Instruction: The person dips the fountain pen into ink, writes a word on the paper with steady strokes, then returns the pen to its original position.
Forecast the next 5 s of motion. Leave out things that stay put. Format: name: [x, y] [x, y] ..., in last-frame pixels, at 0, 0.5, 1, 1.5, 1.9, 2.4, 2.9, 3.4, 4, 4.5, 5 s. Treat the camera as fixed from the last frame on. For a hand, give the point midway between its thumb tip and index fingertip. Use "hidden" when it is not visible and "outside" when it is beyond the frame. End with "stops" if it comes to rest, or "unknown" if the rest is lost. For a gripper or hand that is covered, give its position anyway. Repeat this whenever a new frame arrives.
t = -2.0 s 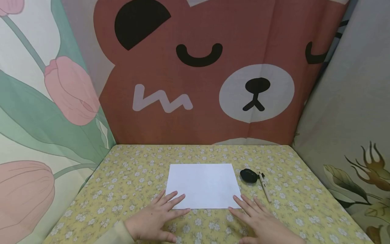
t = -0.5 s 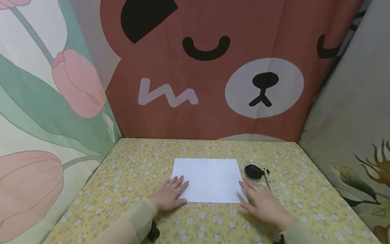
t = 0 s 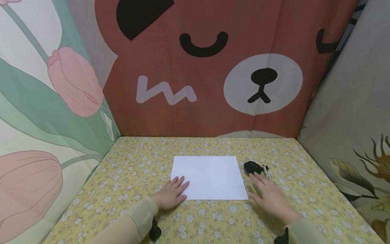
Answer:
right hand: [251, 184] [269, 178] [273, 180] [272, 182] [272, 181] [273, 176] [269, 173] [266, 172] [266, 172] [263, 167] [261, 165]

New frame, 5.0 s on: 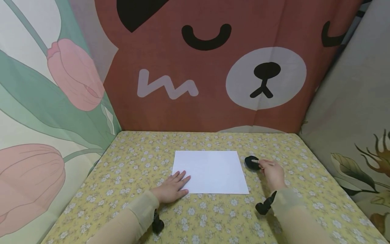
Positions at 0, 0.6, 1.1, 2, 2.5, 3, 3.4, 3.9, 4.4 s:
beige dip pen: [263, 163] [267, 162] [269, 164] [255, 162] [236, 163] [222, 165] [220, 165] stops
right hand: [262, 160] [266, 160] [268, 160] [248, 158] [227, 162] [214, 166] [212, 166] unknown

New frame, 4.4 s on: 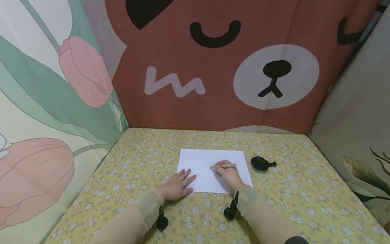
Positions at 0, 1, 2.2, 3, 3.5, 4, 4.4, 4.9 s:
beige dip pen: [224, 165] [220, 166] [225, 166] [230, 166] [232, 167] [234, 166] [230, 166] [226, 165]
right hand: [216, 167] [213, 168] [218, 169] [222, 169] [225, 169] [227, 168] [222, 167] [219, 165]

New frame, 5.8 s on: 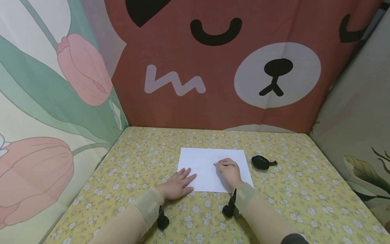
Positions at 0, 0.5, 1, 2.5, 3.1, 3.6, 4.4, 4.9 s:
beige dip pen: [225, 163] [225, 165] [225, 167] [222, 174] [229, 168] [228, 168] [227, 168] [229, 170]
right hand: [218, 164] [218, 167] [218, 170] [215, 177] [221, 169] [220, 169] [219, 170] [221, 173]

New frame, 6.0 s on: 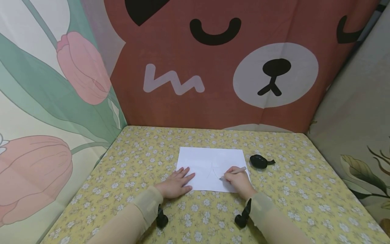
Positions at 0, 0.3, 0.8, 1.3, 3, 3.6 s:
beige dip pen: [233, 174] [234, 172] [235, 170] [240, 169] [279, 167] [280, 168]
right hand: [226, 177] [227, 174] [227, 171] [233, 167] [279, 163] [281, 167]

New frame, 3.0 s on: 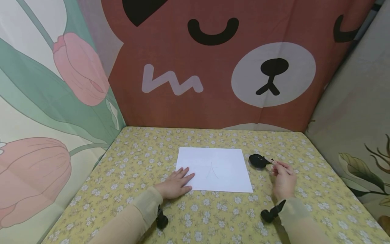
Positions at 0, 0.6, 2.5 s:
right hand: [278, 162] [280, 166] [278, 175]

